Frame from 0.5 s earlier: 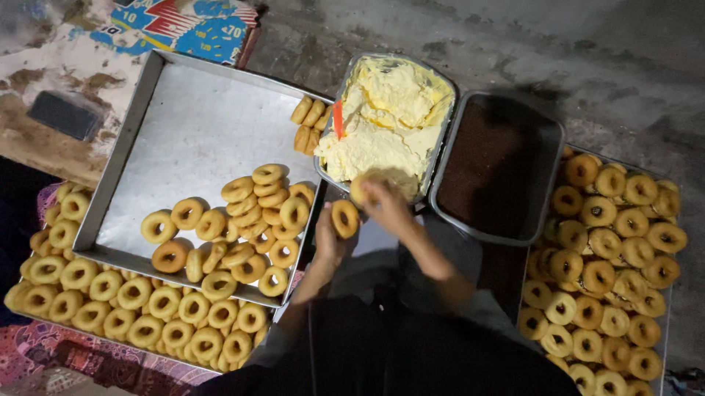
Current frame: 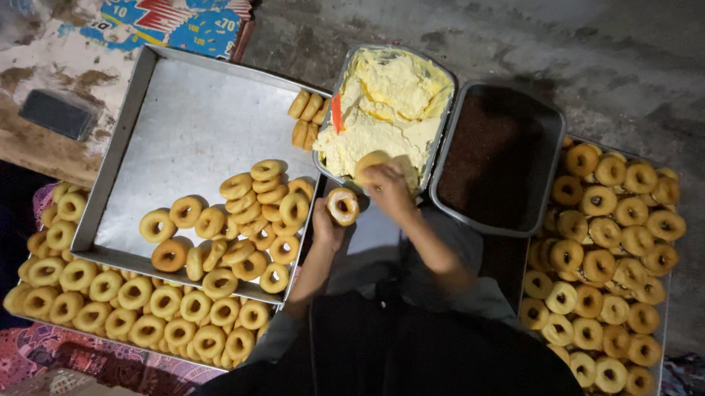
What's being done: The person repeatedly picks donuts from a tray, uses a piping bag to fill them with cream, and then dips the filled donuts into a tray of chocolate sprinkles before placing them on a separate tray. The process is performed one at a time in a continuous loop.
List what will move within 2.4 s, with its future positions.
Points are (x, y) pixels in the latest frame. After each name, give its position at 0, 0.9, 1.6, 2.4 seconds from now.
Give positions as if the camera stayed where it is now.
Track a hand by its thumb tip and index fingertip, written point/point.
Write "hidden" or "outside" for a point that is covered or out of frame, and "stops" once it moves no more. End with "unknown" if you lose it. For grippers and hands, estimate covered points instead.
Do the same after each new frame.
golden ring donut: (343, 206) hidden (472, 177) (674, 279)
golden ring donut: (373, 167) (415, 196) (510, 189) (701, 284)
left hand: (326, 195)/(342, 190) (389, 196)/(403, 193) (462, 171)/(470, 172) (465, 193)/(461, 163)
right hand: (370, 188)/(366, 174) (426, 211)/(428, 194) (519, 196)/(515, 184) outside

